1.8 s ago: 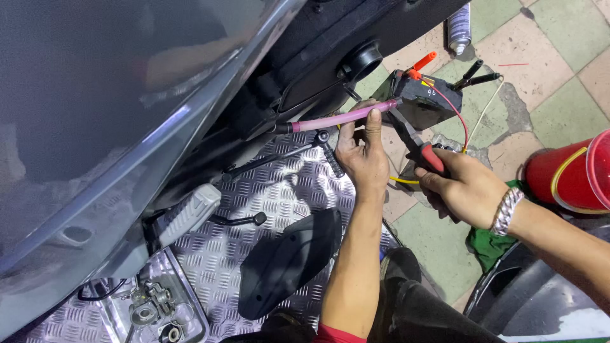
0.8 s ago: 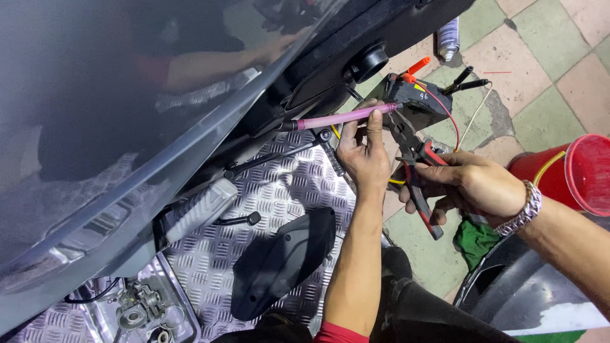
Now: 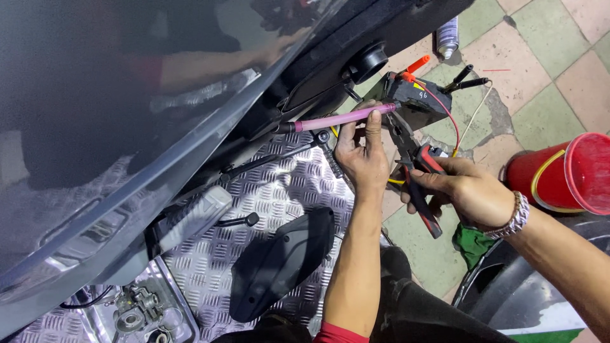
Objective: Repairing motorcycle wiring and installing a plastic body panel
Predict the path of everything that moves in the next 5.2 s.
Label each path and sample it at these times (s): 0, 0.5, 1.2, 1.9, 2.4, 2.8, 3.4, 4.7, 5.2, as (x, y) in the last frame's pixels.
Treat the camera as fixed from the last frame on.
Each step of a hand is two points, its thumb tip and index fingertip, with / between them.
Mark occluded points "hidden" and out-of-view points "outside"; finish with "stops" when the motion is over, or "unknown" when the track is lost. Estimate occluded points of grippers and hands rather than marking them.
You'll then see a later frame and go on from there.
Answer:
red and black handled pliers: (415, 162) (418, 161) (440, 104) (448, 104) (443, 115) (431, 127) (426, 133) (432, 135) (443, 133)
pink translucent tube: (342, 118) (344, 120) (352, 124) (379, 123) (377, 130) (367, 132) (365, 137) (368, 140) (372, 133)
left hand: (374, 114)/(372, 105) (374, 116)/(375, 106) (382, 124)/(387, 118) (441, 125)/(441, 112) (433, 136)/(426, 127) (424, 140)/(419, 129) (418, 158)/(413, 144) (427, 157)/(424, 145) (422, 150)/(424, 135)
right hand: (412, 174)/(405, 184) (418, 176)/(406, 185) (403, 108)/(409, 123) (425, 125)/(426, 126) (422, 129)/(430, 130) (414, 142)/(421, 130) (414, 149)/(421, 140) (416, 153)/(429, 152) (418, 149)/(433, 144)

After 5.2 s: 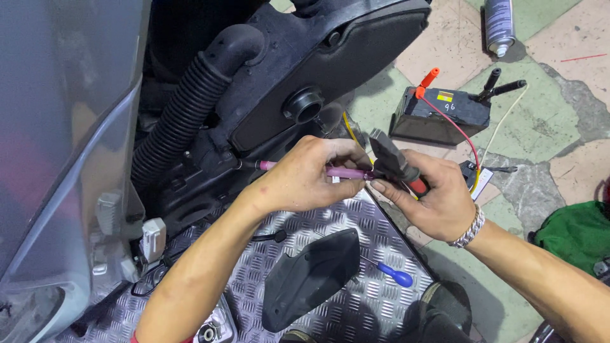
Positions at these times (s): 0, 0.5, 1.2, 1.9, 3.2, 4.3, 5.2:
red and black handled pliers: (398, 165) (394, 155) (402, 157) (399, 147) (402, 145) (419, 191) (388, 201)
pink translucent tube: (315, 171) (315, 171) (319, 173) (322, 169) (321, 167) (320, 159) (316, 154)
left hand: (363, 185)/(364, 171) (365, 168)/(353, 175) (379, 172)/(369, 179) (371, 181)/(372, 165) (372, 177)/(370, 163) (349, 163)/(337, 159) (334, 156)/(343, 141)
right hand: (373, 182)/(389, 176) (378, 175)/(386, 176) (376, 176)/(382, 171) (378, 165)/(384, 172) (384, 159)/(392, 164) (417, 204)/(406, 219) (388, 207)/(380, 230)

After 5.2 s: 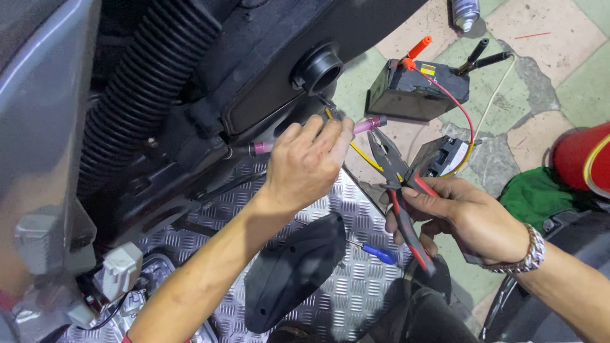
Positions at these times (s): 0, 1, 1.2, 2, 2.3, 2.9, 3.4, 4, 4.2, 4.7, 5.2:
red and black handled pliers: (401, 186) (398, 181) (397, 174) (420, 121) (411, 128) (410, 170) (401, 153) (400, 154) (400, 160) (409, 159) (407, 163)
pink translucent tube: (316, 136) (317, 138) (317, 138) (324, 147) (321, 151) (326, 161) (320, 165) stops
left hand: (339, 138)/(348, 119) (338, 140)/(344, 125) (339, 141)/(344, 123) (353, 151)/(357, 135) (358, 158)/(362, 140) (371, 173)/(368, 159) (362, 176)/(363, 162) (382, 177)/(380, 165) (386, 172)/(375, 170) (376, 177)/(376, 151) (382, 175)/(367, 172)
right hand: (403, 193)/(394, 219) (392, 196)/(394, 212) (392, 190)/(403, 209) (390, 127)/(392, 139) (372, 149)/(382, 160) (400, 172)/(394, 161) (383, 171)/(397, 178) (383, 174)/(395, 175) (382, 180)/(396, 177) (391, 174)/(402, 164) (383, 173)/(397, 164)

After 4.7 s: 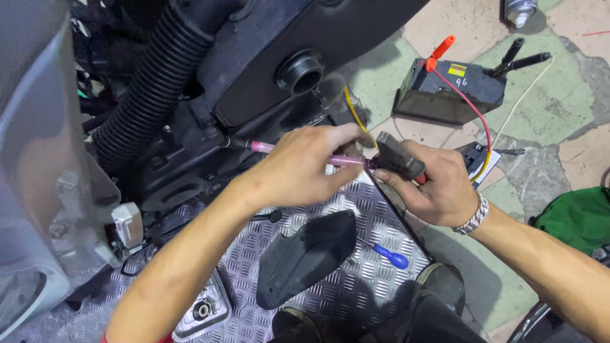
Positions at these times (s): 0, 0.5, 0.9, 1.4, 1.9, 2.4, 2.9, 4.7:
red and black handled pliers: (402, 160) (398, 162) (402, 163) (406, 146) (381, 226) (373, 226) stops
pink translucent tube: (311, 155) (311, 156) (313, 155) (319, 143) (307, 136) (305, 148) (291, 150) (301, 124)
left hand: (357, 174)/(362, 149) (367, 173)/(355, 169) (356, 175)/(347, 167) (357, 165)/(359, 130) (351, 145)/(349, 135) (342, 156)/(344, 152) (365, 150)/(364, 139) (466, 278)/(459, 265)
right hand: (382, 173)/(395, 164) (372, 171)/(387, 164) (377, 174)/(389, 166) (396, 155)/(403, 174) (378, 240)/(377, 218) (363, 143)/(360, 170) (392, 198)/(388, 199) unknown

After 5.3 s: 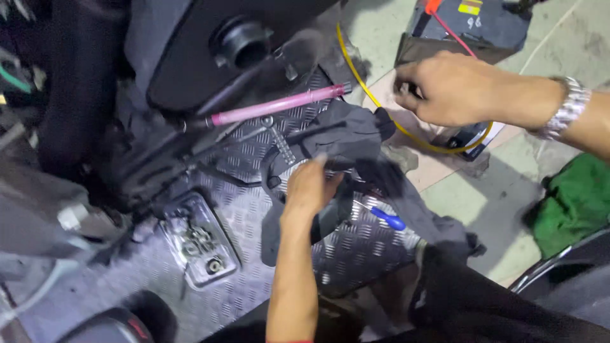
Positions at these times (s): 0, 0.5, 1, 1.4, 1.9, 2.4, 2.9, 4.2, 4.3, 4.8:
red and black handled pliers: (367, 188) (367, 188) (367, 188) (367, 188) (367, 188) (367, 188) (367, 188) (382, 129) (379, 135) (372, 125)
dark grey cloth: (367, 152) (365, 138) stops
left hand: (344, 178)/(328, 160) (332, 130)/(318, 110) (355, 135)/(357, 114) (329, 94)/(325, 84) (329, 99)/(322, 93) (330, 97)/(324, 90) (325, 101)/(322, 96) (335, 98)/(318, 99) stops
right hand: (402, 103)/(406, 98) (353, 93)/(350, 76) (346, 74)/(354, 106) (344, 95)/(363, 102) (346, 105)/(345, 100) (344, 75)/(342, 106) (353, 91)/(362, 116) (384, 180)/(365, 142) (377, 179)/(364, 145) (367, 173)/(358, 147)

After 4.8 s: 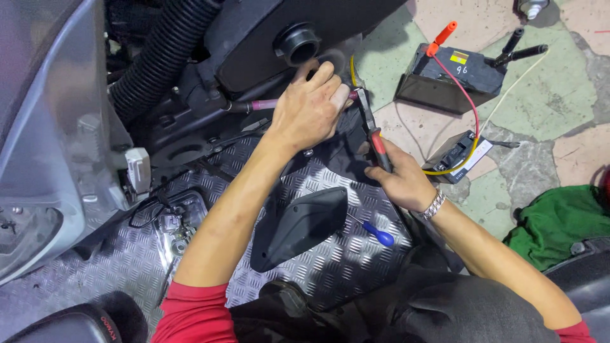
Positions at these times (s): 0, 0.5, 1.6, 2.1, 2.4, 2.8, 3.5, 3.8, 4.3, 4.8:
red and black handled pliers: (374, 136) (375, 137) (403, 97) (403, 92) (403, 99) (402, 104) (404, 102) (406, 121) (409, 123) (511, 101)
left hand: (351, 98)/(336, 98) (352, 99)/(337, 99) (334, 102)/(337, 94) (340, 100)/(340, 90) (336, 99)/(339, 93) (325, 102)/(334, 99) (339, 105)/(336, 102) (345, 104)/(340, 99) (345, 104)/(340, 99) (334, 111)/(337, 105)
right hand: (369, 172)/(363, 150) (375, 175)/(367, 154) (438, 113)/(407, 70) (429, 102)/(407, 62) (428, 113)/(408, 74) (416, 121)/(410, 87) (426, 105)/(417, 71) (430, 132)/(423, 122) (442, 133)/(419, 121) (528, 123)/(533, 97)

